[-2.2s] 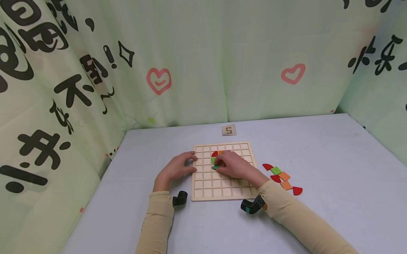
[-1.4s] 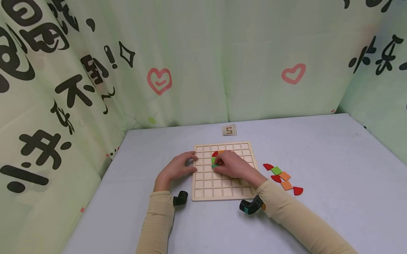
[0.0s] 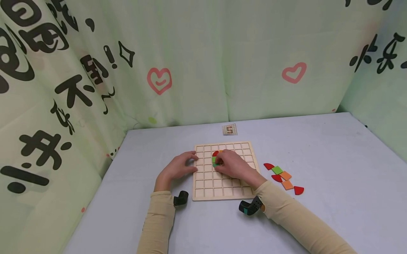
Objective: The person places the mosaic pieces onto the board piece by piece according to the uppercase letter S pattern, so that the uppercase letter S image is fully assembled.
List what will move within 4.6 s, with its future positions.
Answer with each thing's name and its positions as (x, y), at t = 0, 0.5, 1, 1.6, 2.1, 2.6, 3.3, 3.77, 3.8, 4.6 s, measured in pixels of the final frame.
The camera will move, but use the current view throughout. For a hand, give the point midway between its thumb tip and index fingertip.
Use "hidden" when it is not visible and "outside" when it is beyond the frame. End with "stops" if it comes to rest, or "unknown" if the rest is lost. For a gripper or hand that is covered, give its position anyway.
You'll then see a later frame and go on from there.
right hand: (221, 166) (235, 160) (276, 156) (283, 155) (281, 160) (277, 167) (275, 168) (278, 166) stops

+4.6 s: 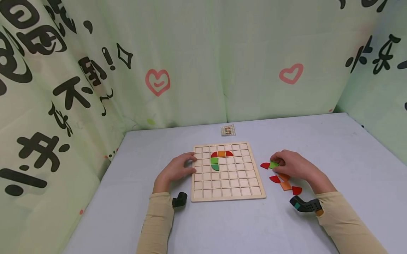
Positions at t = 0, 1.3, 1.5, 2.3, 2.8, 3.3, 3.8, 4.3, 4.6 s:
green square tile: (273, 165) (239, 164) (236, 165) (225, 167) (223, 167) stops
right hand: (275, 166) (242, 164) (239, 165) (229, 166) (227, 166) (227, 165) (225, 166) stops

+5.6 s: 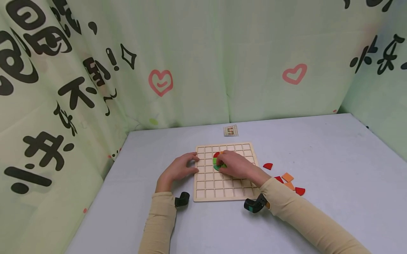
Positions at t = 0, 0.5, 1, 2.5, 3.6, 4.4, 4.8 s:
right hand: (224, 167) (224, 167) (224, 168) (222, 167) (224, 166) (281, 149) (285, 154)

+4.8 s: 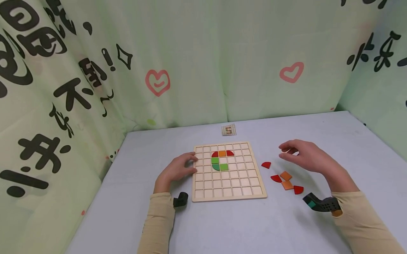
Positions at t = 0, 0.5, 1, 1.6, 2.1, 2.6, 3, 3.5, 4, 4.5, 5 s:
orange square tile: (286, 176) (286, 176) (284, 176) (285, 172) (283, 169) (280, 163) (267, 162) (268, 164) (273, 171) (274, 173) hidden
right hand: (282, 153) (283, 159) (283, 174) (287, 173) (284, 168) (280, 163) (268, 164) (268, 164) (269, 165) (267, 166) (266, 168)

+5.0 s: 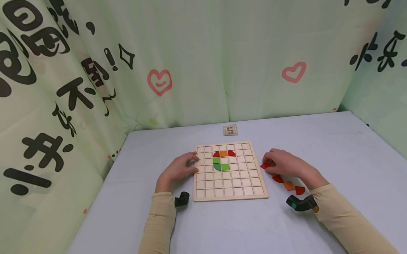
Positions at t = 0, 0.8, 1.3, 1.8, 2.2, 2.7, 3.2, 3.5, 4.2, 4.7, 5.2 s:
red quarter-circle tile: (265, 166) (260, 162) (247, 161) (238, 164) (234, 165) stops
right hand: (267, 168) (261, 164) (248, 163) (240, 165) (238, 166) (238, 167) (238, 167) (238, 166) (268, 164) (280, 170) (284, 171)

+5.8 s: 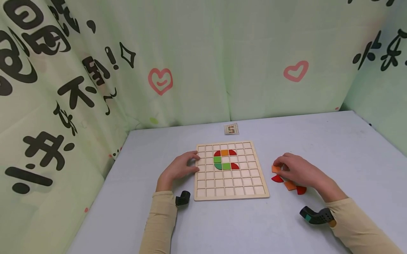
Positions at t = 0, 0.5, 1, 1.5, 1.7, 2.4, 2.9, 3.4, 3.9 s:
orange square tile: (276, 169) (275, 169) (275, 168) (273, 165) (269, 164) (245, 170) (239, 174) stops
right hand: (279, 170) (278, 170) (277, 169) (275, 166) (271, 165) (248, 170) (243, 174) stops

